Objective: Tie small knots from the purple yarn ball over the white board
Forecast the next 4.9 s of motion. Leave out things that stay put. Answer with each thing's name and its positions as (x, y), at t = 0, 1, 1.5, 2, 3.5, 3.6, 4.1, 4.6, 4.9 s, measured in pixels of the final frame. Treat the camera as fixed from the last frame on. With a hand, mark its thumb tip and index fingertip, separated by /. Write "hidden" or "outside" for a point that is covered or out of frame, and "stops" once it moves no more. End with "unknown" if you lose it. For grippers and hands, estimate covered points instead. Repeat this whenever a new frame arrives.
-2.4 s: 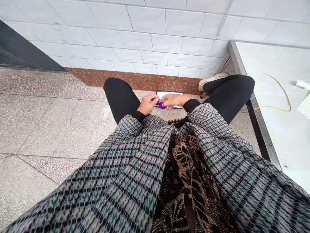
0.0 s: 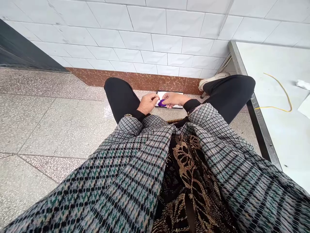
purple yarn ball: (162, 104) (160, 102) (164, 98) (161, 94) (160, 102) (160, 101) (163, 104) (161, 94) (165, 100)
left hand: (158, 98)/(158, 101) (157, 98)/(157, 101) (162, 103)/(162, 106) (163, 106)/(163, 109) (159, 99)/(158, 102) (161, 101)/(158, 104) (159, 101)/(159, 103) (161, 105)/(161, 108) (162, 104)/(161, 107)
right hand: (162, 105)/(163, 102) (159, 104)/(160, 101) (164, 100)/(164, 96) (161, 95)/(160, 91) (160, 106)/(160, 103) (160, 103)/(159, 100) (162, 106)/(163, 103) (161, 95)/(162, 93) (165, 103)/(165, 98)

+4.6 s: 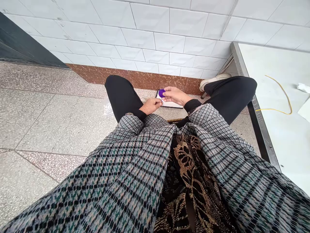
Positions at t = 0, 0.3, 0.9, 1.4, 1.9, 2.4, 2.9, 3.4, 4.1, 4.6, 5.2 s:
purple yarn ball: (162, 93) (165, 99) (162, 94) (161, 104) (165, 97) (161, 102) (166, 100) (163, 91) (162, 96) (164, 102) (166, 93)
left hand: (162, 104)/(161, 107) (162, 103)/(162, 106) (164, 106)/(163, 109) (158, 99)/(158, 101) (163, 103)/(162, 106) (158, 98)/(159, 101) (162, 101)/(161, 104) (163, 103)/(162, 106) (160, 100)/(159, 103) (159, 98)/(160, 101) (164, 105)/(164, 108)
right hand: (162, 95)/(162, 92) (165, 103)/(166, 98) (162, 95)/(164, 92) (161, 105)/(160, 102) (163, 98)/(164, 94) (160, 102)/(161, 101) (165, 103)/(165, 97) (162, 91)/(164, 89) (161, 97)/(161, 94) (162, 103)/(163, 100) (164, 94)/(167, 91)

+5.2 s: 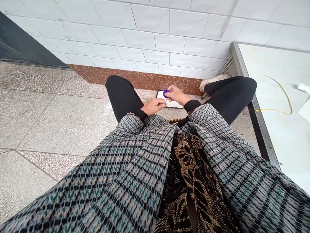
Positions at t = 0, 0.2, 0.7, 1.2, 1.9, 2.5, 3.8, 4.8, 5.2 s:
purple yarn ball: (166, 93) (164, 103) (164, 91) (161, 99) (165, 101) (164, 94) (163, 104) (161, 100) (165, 96)
left hand: (165, 105)/(164, 108) (160, 98)/(160, 101) (165, 107)/(164, 110) (159, 98)/(159, 101) (161, 100)/(161, 103) (165, 107)/(164, 110) (159, 98)/(160, 101) (159, 98)/(159, 101) (163, 103)/(163, 106)
right hand: (164, 94)/(167, 91) (162, 105)/(163, 101) (163, 92)/(165, 89) (160, 99)/(161, 96) (163, 104)/(165, 98) (163, 95)/(165, 91) (163, 107)/(163, 104) (161, 99)/(160, 97) (164, 98)/(165, 95)

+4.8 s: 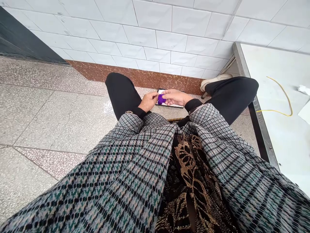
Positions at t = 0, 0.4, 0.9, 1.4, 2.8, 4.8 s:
purple yarn ball: (161, 99) (166, 95) (162, 97) (165, 99) (165, 92) (166, 93)
left hand: (159, 97)/(159, 100) (163, 102)/(163, 104) (160, 98)/(160, 101) (162, 99)/(162, 102) (164, 104)/(165, 107) (164, 103)/(164, 106)
right hand: (161, 98)/(160, 96) (165, 96)/(166, 94) (160, 97)/(161, 94) (165, 103)/(164, 97) (163, 94)/(164, 91) (164, 96)/(166, 93)

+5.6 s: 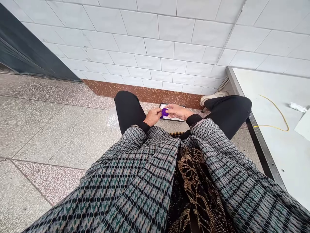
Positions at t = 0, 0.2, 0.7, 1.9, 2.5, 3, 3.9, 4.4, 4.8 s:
left hand: (163, 112)/(162, 115) (165, 114)/(165, 117) (163, 112)/(164, 115) (161, 109)/(162, 111) (164, 113)/(163, 117) (166, 115)/(166, 118) (161, 106)/(161, 108) (167, 114)/(166, 116) (162, 107)/(162, 109)
right hand: (164, 112)/(164, 109) (165, 109)/(165, 107) (166, 118)/(168, 115) (164, 114)/(164, 112) (166, 107)/(165, 104) (166, 114)/(169, 110) (165, 113)/(166, 112) (167, 107)/(169, 106) (164, 113)/(164, 109)

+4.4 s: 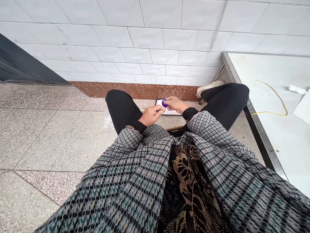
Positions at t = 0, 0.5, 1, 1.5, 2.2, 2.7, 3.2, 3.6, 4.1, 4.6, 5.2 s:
purple yarn ball: (165, 104) (161, 109) (164, 106) (162, 101) (163, 101) (160, 111) (164, 109) (161, 103) (161, 103) (160, 109) (162, 113)
left hand: (163, 110)/(162, 113) (158, 103)/(158, 106) (160, 106)/(159, 109) (164, 114)/(163, 117) (164, 114)/(163, 118) (156, 106)/(157, 108) (161, 110)/(161, 113) (162, 113)/(161, 116) (160, 110)/(159, 113) stops
right hand: (163, 103)/(165, 102) (159, 110)/(159, 106) (163, 108)/(163, 104) (162, 103)/(163, 98) (162, 103)/(163, 99) (161, 112)/(159, 109) (162, 110)/(163, 107) (161, 105)/(161, 102) (159, 104)/(160, 101) (160, 110)/(159, 107) (161, 116)/(161, 111)

